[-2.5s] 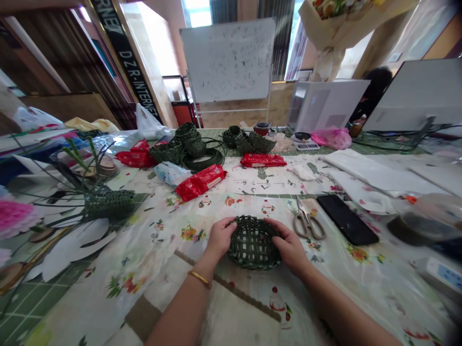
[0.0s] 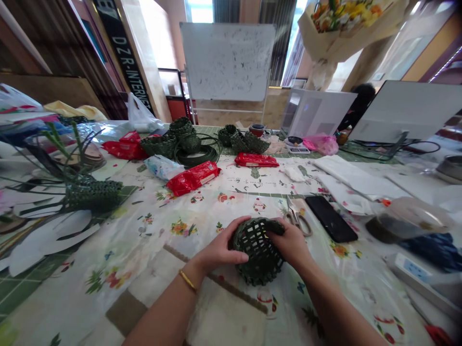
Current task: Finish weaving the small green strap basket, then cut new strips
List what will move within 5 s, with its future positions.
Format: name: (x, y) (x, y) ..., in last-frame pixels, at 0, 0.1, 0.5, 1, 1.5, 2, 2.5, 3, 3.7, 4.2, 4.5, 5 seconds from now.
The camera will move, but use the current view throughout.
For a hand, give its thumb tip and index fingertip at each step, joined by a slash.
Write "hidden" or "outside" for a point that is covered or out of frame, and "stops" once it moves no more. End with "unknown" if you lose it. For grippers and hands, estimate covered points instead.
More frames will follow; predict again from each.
small green open-weave basket: (258, 251) (257, 251) (255, 248) (246, 226) (241, 239) (241, 239) (246, 206) (247, 207) (232, 221) (237, 223) (248, 215) (287, 165)
left hand: (248, 259)/(251, 218) (249, 260)/(251, 219) (247, 250)/(248, 215) (213, 205)/(226, 200) (194, 200)/(214, 200) (189, 203)/(209, 202) (214, 208)/(219, 202) (235, 214)/(237, 204) (202, 201)/(209, 194) (219, 206)/(222, 200) (210, 202)/(222, 204) (223, 206)/(229, 213)

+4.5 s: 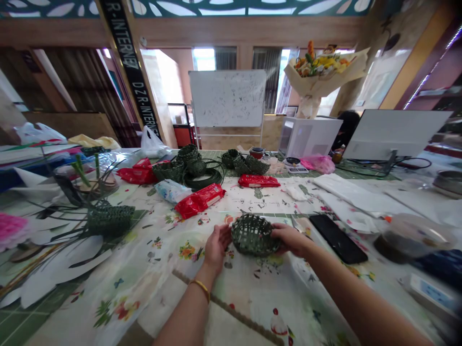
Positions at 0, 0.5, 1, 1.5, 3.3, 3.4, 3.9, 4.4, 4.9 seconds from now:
small green open-weave basket: (255, 235) (288, 185) stops
green woven bowl basket: (196, 167) (196, 167) (196, 167) (196, 167) (203, 192) (208, 197) (239, 240) (254, 258) (277, 213)
coil of green strap: (203, 177) (203, 177) (202, 177) hidden (244, 214) stops
left hand: (218, 224)/(230, 225) (231, 227)/(236, 234) (237, 233)/(237, 248) (238, 239)/(238, 249) (203, 221)/(204, 218) (199, 221)/(201, 217) (214, 229)/(233, 229) (227, 241)/(242, 243) (250, 249)/(250, 234)
right hand: (268, 233)/(263, 229) (286, 185)/(287, 187) (205, 180)/(207, 177) unknown

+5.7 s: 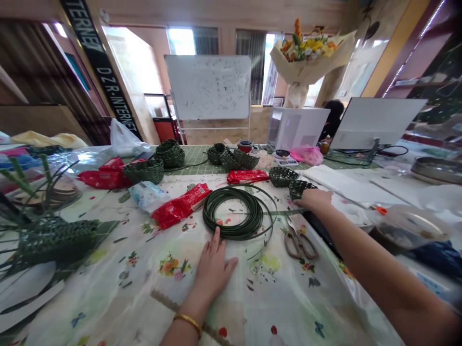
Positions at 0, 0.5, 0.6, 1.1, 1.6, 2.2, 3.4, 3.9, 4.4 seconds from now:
small green open-weave basket: (282, 176) (274, 172) (261, 167) (187, 170) stops
green strap strip: hidden hidden hidden hidden hidden hidden (271, 225) (370, 228) (298, 257)
left hand: (232, 258)/(225, 242) (235, 261)/(227, 241) (235, 262)/(227, 240) (237, 262)/(227, 241) (236, 261)/(227, 240) (222, 251)/(220, 248) (281, 252)/(282, 263) (242, 232)/(248, 236) (221, 221)/(223, 220)
right hand: (293, 196)/(304, 193) (264, 178)/(265, 173) (256, 180)/(256, 176) (193, 176)/(189, 166) (243, 235)/(239, 219) (259, 239)/(255, 229) (302, 245)/(295, 245) (402, 300)/(375, 313) (301, 270)/(297, 290)

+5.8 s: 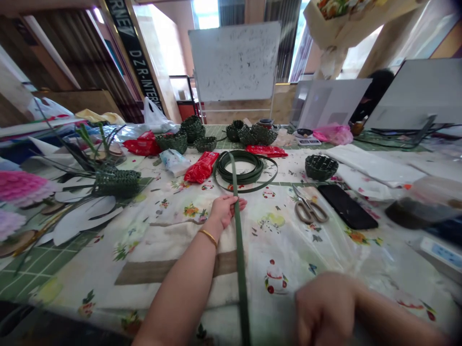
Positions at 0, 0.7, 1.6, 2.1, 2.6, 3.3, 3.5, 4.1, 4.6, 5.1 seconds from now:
green strap strip: (241, 264) (240, 273) (233, 268) (239, 266) (252, 243) (262, 241) (260, 247) (250, 258) (257, 249) (259, 246)
left hand: (239, 198)/(238, 197) (243, 197)/(241, 196) (231, 193)/(230, 192) (234, 199)/(232, 198) (237, 182)/(236, 182) (232, 179)/(233, 180) (234, 180)/(234, 182) (233, 173)/(234, 176) (228, 175)/(230, 175) (235, 180)/(235, 174)
right hand: (309, 323)/(301, 332) (306, 216)/(312, 215) outside/(228, 330) (261, 344)/(243, 333) unknown

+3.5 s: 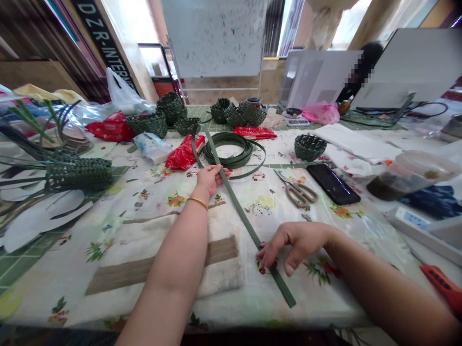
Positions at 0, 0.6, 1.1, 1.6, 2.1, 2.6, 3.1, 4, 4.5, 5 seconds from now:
green strap strip: (251, 231) (241, 242) (248, 234) (250, 230) (250, 234) (249, 225) (252, 234) (244, 236) (242, 234) (242, 231)
metal scissors: (297, 190) (297, 190) (297, 190) (297, 190) (293, 189) (292, 187) (291, 188) (274, 187) (272, 186) (271, 270)
left hand: (222, 165)/(222, 167) (219, 156)/(221, 159) (214, 159)/(217, 158) (223, 164)/(222, 158) (226, 167)/(225, 162) (226, 167)/(225, 161) (229, 169)/(229, 163) (235, 168)/(233, 165) stops
right hand: (291, 279)/(264, 268) (261, 231)/(258, 233) (257, 257)/(256, 252) (258, 253)/(258, 248) (291, 192)/(297, 196) (291, 193)/(301, 194) (289, 192)/(300, 194) (279, 194)/(279, 187) (278, 196)/(277, 188) (286, 270)/(266, 262)

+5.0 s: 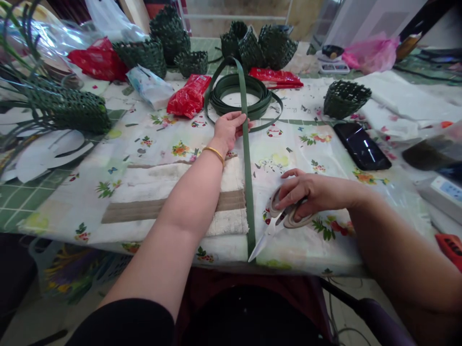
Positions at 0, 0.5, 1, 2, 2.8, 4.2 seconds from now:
green strap strip: (248, 187) (248, 195) (250, 201) (251, 201) (249, 200) hidden
metal scissors: (279, 220) (283, 161) (299, 147) (291, 110) (287, 109) (306, 132)
right hand: (294, 222)/(274, 213) (289, 168)/(282, 160) (289, 152)/(296, 152) (282, 125)/(287, 129) (282, 126)/(279, 126) (304, 136)/(302, 139)

